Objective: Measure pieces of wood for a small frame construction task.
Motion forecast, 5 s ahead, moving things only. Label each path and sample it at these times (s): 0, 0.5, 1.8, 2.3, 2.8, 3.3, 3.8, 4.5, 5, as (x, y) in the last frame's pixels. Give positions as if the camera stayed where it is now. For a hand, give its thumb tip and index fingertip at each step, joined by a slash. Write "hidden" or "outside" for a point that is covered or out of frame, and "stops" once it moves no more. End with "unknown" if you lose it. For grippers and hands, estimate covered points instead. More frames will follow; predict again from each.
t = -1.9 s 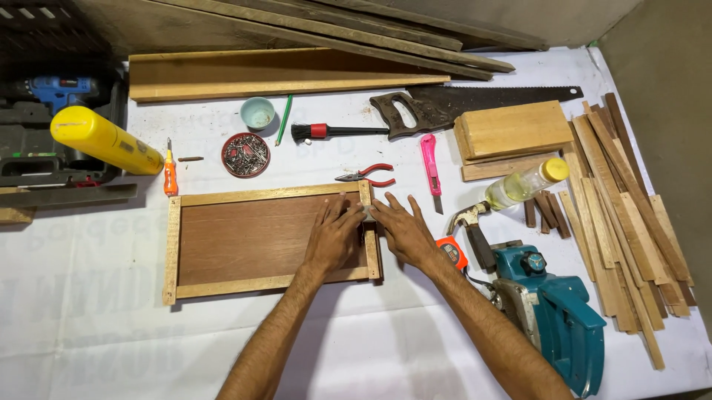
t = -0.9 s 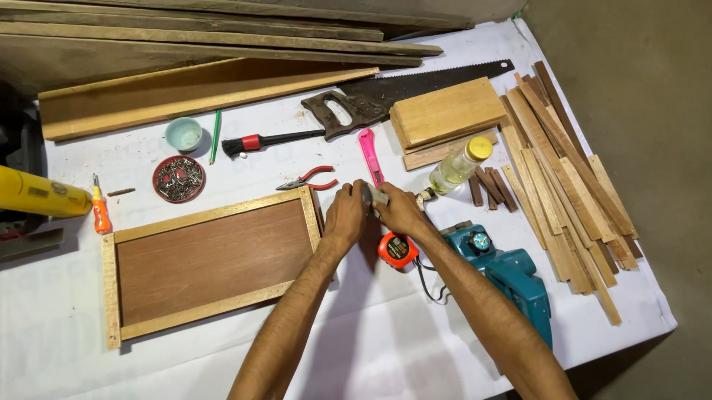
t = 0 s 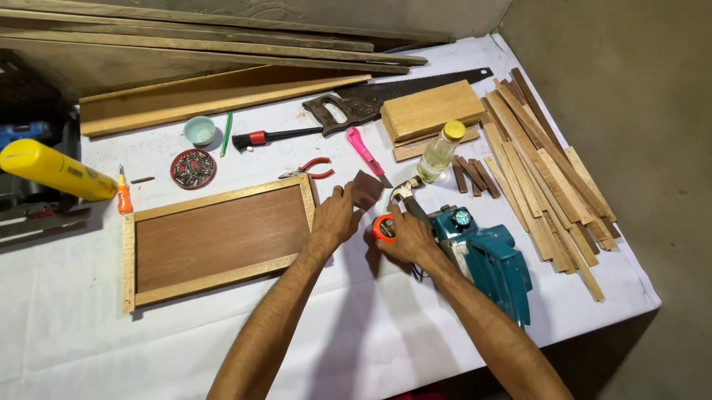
brown sandpaper piece: (366, 190) hidden (342, 191) stops
orange tape measure: (386, 229) (338, 218) (161, 222) (158, 223) (194, 203) (212, 210) (189, 240) (113, 292) (145, 290)
left hand: (361, 214)/(351, 189) (323, 213)/(332, 206) (148, 213)/(164, 217) (143, 217)/(159, 215) (172, 197)/(187, 196) (166, 202)/(153, 175) (170, 259)/(195, 224) (111, 296)/(121, 274) (77, 300)/(77, 304)
right hand: (380, 245)/(393, 206) (335, 233)/(332, 193) (155, 239)/(171, 201) (150, 232)/(163, 205) (194, 207)/(206, 186) (217, 194)/(219, 185) (206, 244)/(236, 194) (135, 308)/(98, 253) (135, 306)/(160, 284)

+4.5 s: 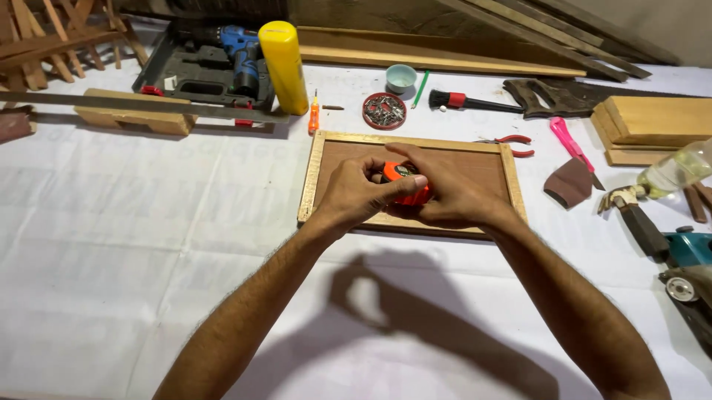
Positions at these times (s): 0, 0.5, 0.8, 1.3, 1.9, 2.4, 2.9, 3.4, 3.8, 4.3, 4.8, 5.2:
orange tape measure: (407, 183) (408, 205) (434, 215) (437, 216) (456, 213) (559, 227) (579, 232) (581, 228) (475, 195) (290, 177) (264, 172) (262, 181)
left hand: (417, 183)/(394, 177) (327, 195)/(317, 201) (326, 210)/(317, 211) (329, 213)/(321, 212) (338, 206)/(330, 202) (431, 216)/(420, 217) (424, 218)/(413, 217) (424, 214)/(413, 211) (396, 187)/(393, 181) (260, 174)/(262, 166) (240, 169)/(240, 159) (243, 173)/(244, 165)
right hand: (401, 213)/(391, 148) (389, 215)/(398, 208) (422, 224)/(411, 208) (425, 221)/(418, 216) (441, 213)/(431, 203) (552, 234)/(535, 218) (570, 236)/(554, 222) (572, 232)/(560, 226) (463, 216)/(461, 183) (283, 213)/(287, 158) (253, 188)/(257, 156) (243, 190)/(260, 163)

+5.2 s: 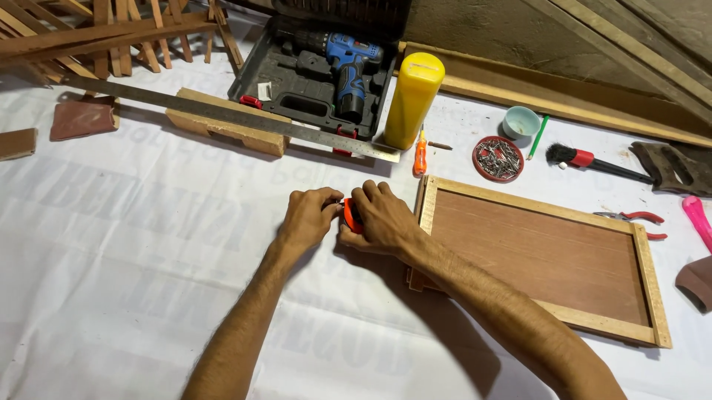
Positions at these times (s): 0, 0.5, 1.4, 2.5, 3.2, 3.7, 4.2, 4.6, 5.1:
orange tape measure: (355, 216) (351, 219) (377, 220) stops
left hand: (339, 206)/(340, 195) (338, 208)/(341, 197) (569, 267)/(567, 255) (675, 352)/(667, 333) (665, 349)/(661, 330) (671, 360)/(672, 331) (628, 275)/(626, 263) (543, 203)/(542, 191) (489, 176)/(487, 166)
right hand: (340, 229)/(359, 197) (334, 238)/(354, 198) (622, 277)/(627, 265) (681, 340)/(689, 340) (687, 336)/(692, 340) (683, 338)/(687, 339) outside (643, 241)/(637, 234) (519, 184)/(520, 181)

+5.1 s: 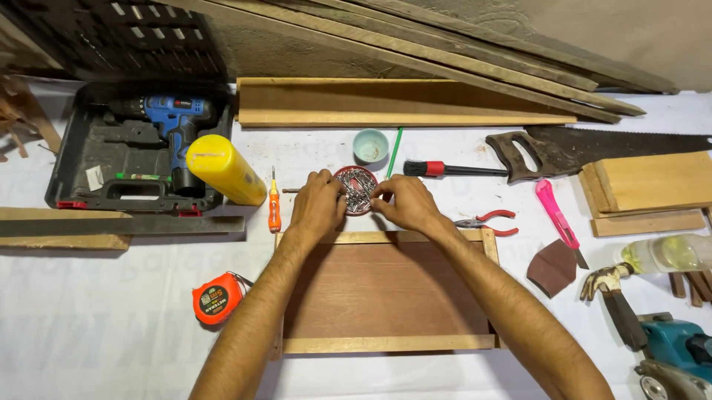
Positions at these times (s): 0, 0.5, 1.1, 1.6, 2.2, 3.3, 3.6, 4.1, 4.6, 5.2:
claw hammer with black handle: (613, 297) (613, 297) (613, 297) (613, 297) (608, 289) (664, 283) (649, 309) (602, 318) (582, 315) (604, 321)
small metal nail: hidden hidden (367, 191) (418, 212) (577, 257) (553, 332) (531, 332) (526, 339) (529, 344) (528, 345)
left hand: (343, 201)/(340, 190) (350, 197)/(344, 195) (358, 187)/(355, 191) (416, 213)/(412, 211) (574, 255)/(564, 253) (548, 331)/(547, 325) (529, 337)/(525, 324) (526, 339)/(523, 334) (525, 340)/(524, 335) (521, 343)/(522, 336)
right hand: (373, 205)/(375, 199) (365, 196)/(367, 190) (370, 195)/(368, 194) (421, 209)/(420, 213) (612, 284)/(631, 279) (675, 328)/(677, 332) (679, 376)/(664, 376) (626, 376)/(617, 385) (611, 363)/(602, 376) (651, 372)/(625, 380)

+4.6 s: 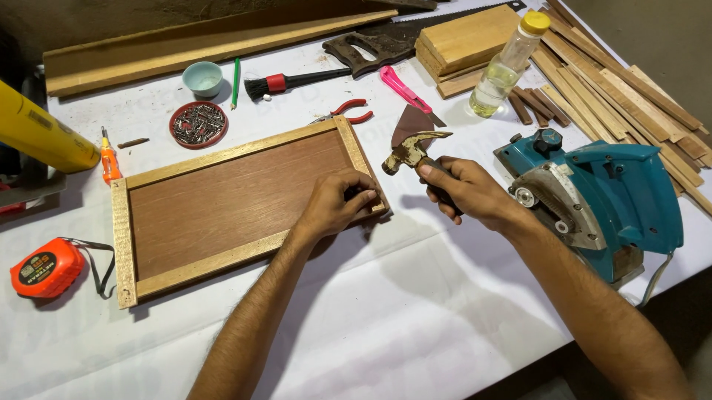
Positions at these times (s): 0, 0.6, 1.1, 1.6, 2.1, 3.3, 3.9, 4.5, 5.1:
claw hammer with black handle: (421, 159) (431, 150) (421, 164) (411, 183) (409, 193) (400, 191) (407, 180) (419, 162) (422, 176)
left hand: (374, 194)/(375, 191) (374, 200)/(375, 195) (375, 202)/(376, 196) (376, 206)/(375, 200) (374, 205)/(373, 201) (380, 211)/(368, 180) (370, 213)/(366, 182) (368, 214)/(362, 184) (365, 216)/(364, 186)
right hand: (425, 168)/(432, 190) (443, 153)/(438, 177) (428, 172)/(438, 195) (412, 201)/(420, 201) (412, 207)/(420, 214) (402, 205)/(415, 213) (410, 196)/(421, 206) (421, 182)/(434, 183) (408, 201)/(426, 167)

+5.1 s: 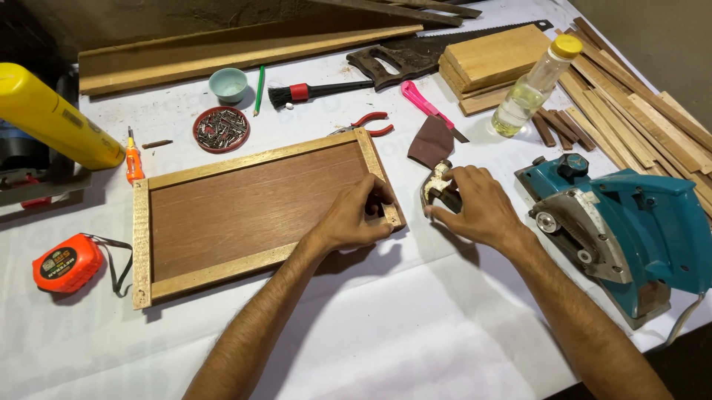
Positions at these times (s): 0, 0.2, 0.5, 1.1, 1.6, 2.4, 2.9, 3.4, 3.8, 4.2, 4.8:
claw hammer with black handle: (443, 190) (439, 183) (455, 192) (455, 192) (455, 192) (455, 192) (458, 191) (431, 198) (430, 193) (441, 193) (489, 198)
left hand: (387, 227)/(387, 197) (373, 229)/(371, 197) (300, 273)/(296, 212) (278, 262)/(269, 219) (290, 262)/(269, 214) (401, 210)/(386, 185) (401, 213)/(388, 188) (401, 214)/(386, 186) (400, 215)/(386, 187) (399, 215)/(386, 186) (392, 213)/(385, 181)
right hand: (429, 214)/(449, 181) (406, 249)/(419, 171) (393, 245)/(391, 169) (391, 225)/(393, 166) (394, 224)/(395, 163) (403, 182)/(404, 172) (468, 211)/(476, 196) (436, 215)/(435, 218) (434, 212)/(436, 216) (444, 210)/(451, 212) (482, 204)/(484, 182)

